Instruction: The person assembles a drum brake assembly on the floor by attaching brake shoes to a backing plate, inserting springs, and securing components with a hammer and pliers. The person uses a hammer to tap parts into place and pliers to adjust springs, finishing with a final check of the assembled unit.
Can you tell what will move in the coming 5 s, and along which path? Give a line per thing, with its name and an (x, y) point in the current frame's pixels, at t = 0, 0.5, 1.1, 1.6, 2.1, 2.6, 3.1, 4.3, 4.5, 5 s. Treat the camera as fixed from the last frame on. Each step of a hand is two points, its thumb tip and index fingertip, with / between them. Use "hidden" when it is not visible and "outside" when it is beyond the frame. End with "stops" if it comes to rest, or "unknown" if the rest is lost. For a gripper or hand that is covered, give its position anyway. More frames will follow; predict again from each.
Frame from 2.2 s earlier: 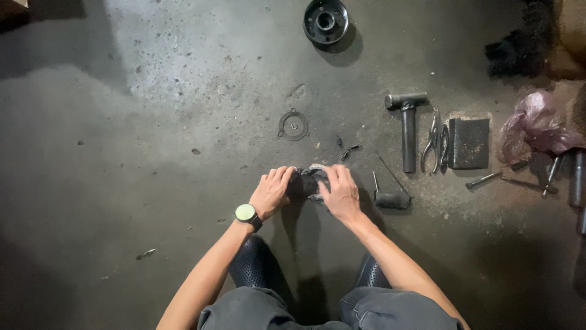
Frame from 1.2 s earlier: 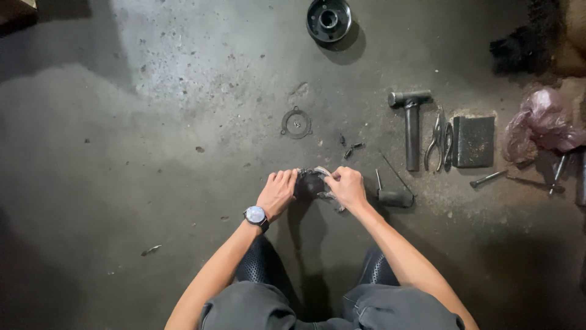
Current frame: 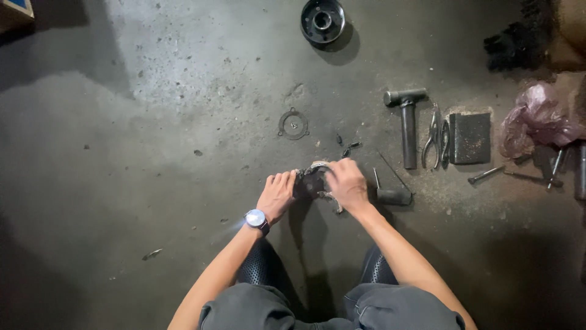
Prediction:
left hand: (293, 199)/(293, 169) (296, 199)/(285, 170) (291, 197)/(283, 172) (305, 189)/(314, 158) (305, 204)/(293, 163) (307, 206)/(293, 164) (306, 199)/(293, 162) (309, 200)/(285, 163) stops
right hand: (324, 181)/(325, 171) (322, 171)/(322, 162) (318, 165)/(319, 159) (331, 181)/(333, 171) (332, 169)/(337, 168) (331, 170)/(338, 170) (332, 174)/(339, 174) (318, 173)/(325, 167) (321, 168)/(327, 165) (321, 172)/(324, 174)

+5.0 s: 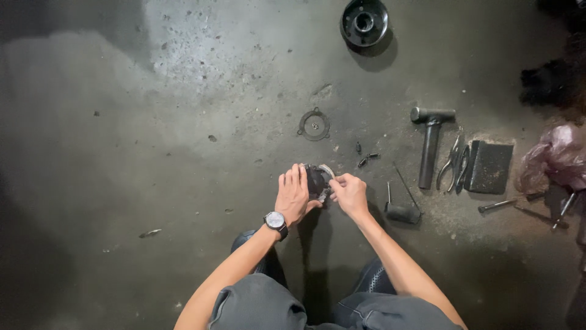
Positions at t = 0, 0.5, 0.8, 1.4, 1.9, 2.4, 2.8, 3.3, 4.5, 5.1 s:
round backing plate with brake shoes: (315, 183) (320, 181) (324, 182) (380, 206) (392, 230) (395, 222) (392, 223) (395, 221) (402, 216) (400, 217)
left hand: (320, 206)/(300, 166) (287, 185)/(279, 160) (291, 185)/(283, 161) (385, 265)/(391, 170) (398, 280)/(418, 195) (404, 281)/(407, 175) (401, 278)/(412, 190) (397, 287)/(422, 203) (392, 261)/(406, 185) (394, 260)/(404, 187)
right hand: (333, 179)/(335, 180) (310, 203)/(302, 166) (317, 203)/(309, 165) (381, 258)/(387, 168) (427, 260)/(420, 172) (431, 278)/(403, 175) (409, 268)/(411, 173) (434, 269)/(386, 189) (443, 205)/(416, 198) (443, 200)/(424, 200)

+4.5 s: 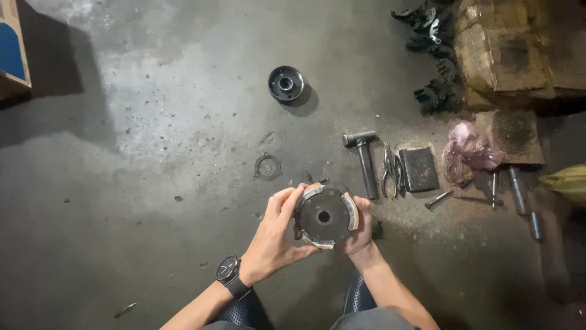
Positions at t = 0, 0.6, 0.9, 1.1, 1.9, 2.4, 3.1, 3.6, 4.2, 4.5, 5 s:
round backing plate with brake shoes: (325, 216) (328, 219) (312, 213) (297, 219) (286, 209) (284, 206) (282, 209) (281, 215) (283, 200) stops
small black spring: (323, 181) (323, 181) (323, 181) (323, 181) (325, 181) (293, 228) hidden hidden hidden hidden hidden
small black spring: (315, 188) (315, 188) (315, 188) (315, 188) (315, 188) (315, 188) (315, 188) (315, 188) (297, 213) (289, 223) hidden
left hand: (317, 253)/(303, 184) (321, 252)/(303, 187) (305, 242)/(293, 184) (287, 241)/(280, 198) (276, 221)/(270, 200) (289, 232)/(290, 227) (289, 225)/(285, 223) (287, 240)/(269, 212) (280, 226)/(279, 202) (283, 231)/(288, 225) (280, 217)/(280, 214)
right hand: (353, 199)/(331, 198) (360, 197)/(344, 200) (342, 200)/(319, 195) (293, 222)/(291, 196) (326, 185)/(324, 176) (299, 227)/(297, 223) (302, 213)/(300, 207) (296, 223)/(301, 211) (306, 212)/(304, 206) (296, 227)/(294, 221) (303, 213)/(302, 206)

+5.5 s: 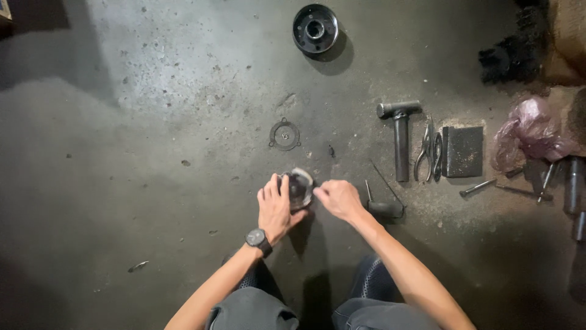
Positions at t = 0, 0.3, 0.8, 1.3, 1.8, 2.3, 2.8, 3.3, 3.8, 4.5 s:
round backing plate with brake shoes: (295, 189) (306, 177) (301, 171) (304, 170) (304, 169) (308, 170) (315, 193) (314, 197) (322, 205) (325, 206)
small black spring: (331, 150) (335, 151) (313, 199) hidden hidden hidden hidden hidden hidden hidden
thin metal hook rod: (387, 183) (387, 183) (387, 183) (387, 183) (387, 183) (387, 183) (377, 174) (318, 203) (322, 209) (314, 219)
left hand: (299, 205)/(286, 175) (294, 196)/(304, 161) (300, 208)/(309, 197) (289, 186)/(295, 181) (289, 185)/(294, 179) (291, 187)/(308, 152) (309, 212)/(300, 176) (305, 203)/(300, 181) (311, 209)/(308, 188) (312, 208)/(307, 192)
right hand: (319, 186)/(323, 183) (333, 156)/(341, 148) (317, 199)/(316, 201) (324, 192)/(323, 190) (327, 194)/(326, 191) (366, 190)/(366, 187) (382, 180)/(388, 176) (331, 198)/(337, 197) (335, 205)/(337, 203) (325, 220)/(325, 221)

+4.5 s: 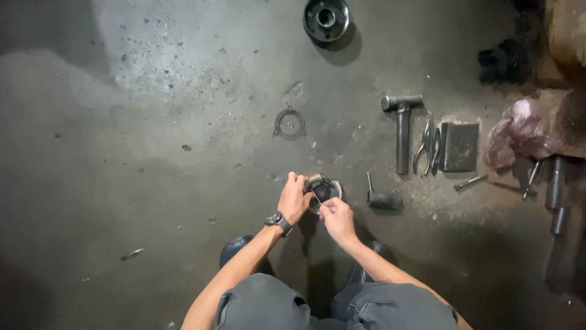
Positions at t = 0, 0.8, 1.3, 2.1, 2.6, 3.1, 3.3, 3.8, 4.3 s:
thin metal hook rod: (320, 202) (333, 196) (345, 190) (340, 190) (328, 195) (319, 190) (316, 194) (315, 197) (312, 190)
left hand: (310, 195)/(306, 180) (310, 195)/(307, 187) (319, 203)/(320, 180) (316, 197)/(305, 174) (317, 194)/(314, 171) (314, 194)/(313, 172) (315, 194)/(313, 171) (315, 193)/(309, 175) (316, 191)/(309, 180)
right hand: (322, 208)/(321, 208) (318, 197)/(321, 192) (355, 190)/(357, 187) (337, 186)/(340, 187) (333, 195)/(333, 193) (332, 191)/(333, 190) (329, 196)/(330, 193) (324, 204)/(322, 203) (329, 195)/(329, 195)

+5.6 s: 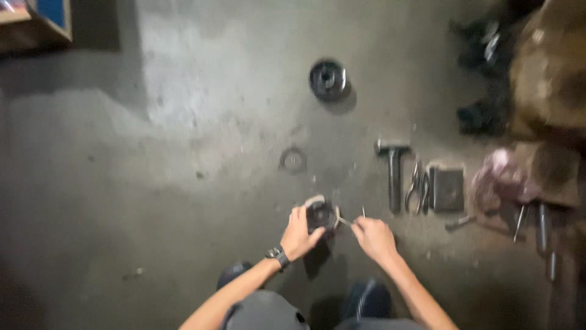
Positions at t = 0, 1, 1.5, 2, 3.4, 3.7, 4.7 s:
thin metal hook rod: (348, 223) (323, 219) (327, 220) (322, 224) (335, 220) (329, 220) (321, 227)
left hand: (322, 234)/(304, 208) (316, 223)/(313, 201) stops
right hand: (354, 229)/(356, 229) (328, 224)/(329, 222) (333, 222)/(333, 223) (326, 227)/(328, 224) (338, 222)/(340, 221) (333, 222)/(333, 221) (324, 230)/(324, 228)

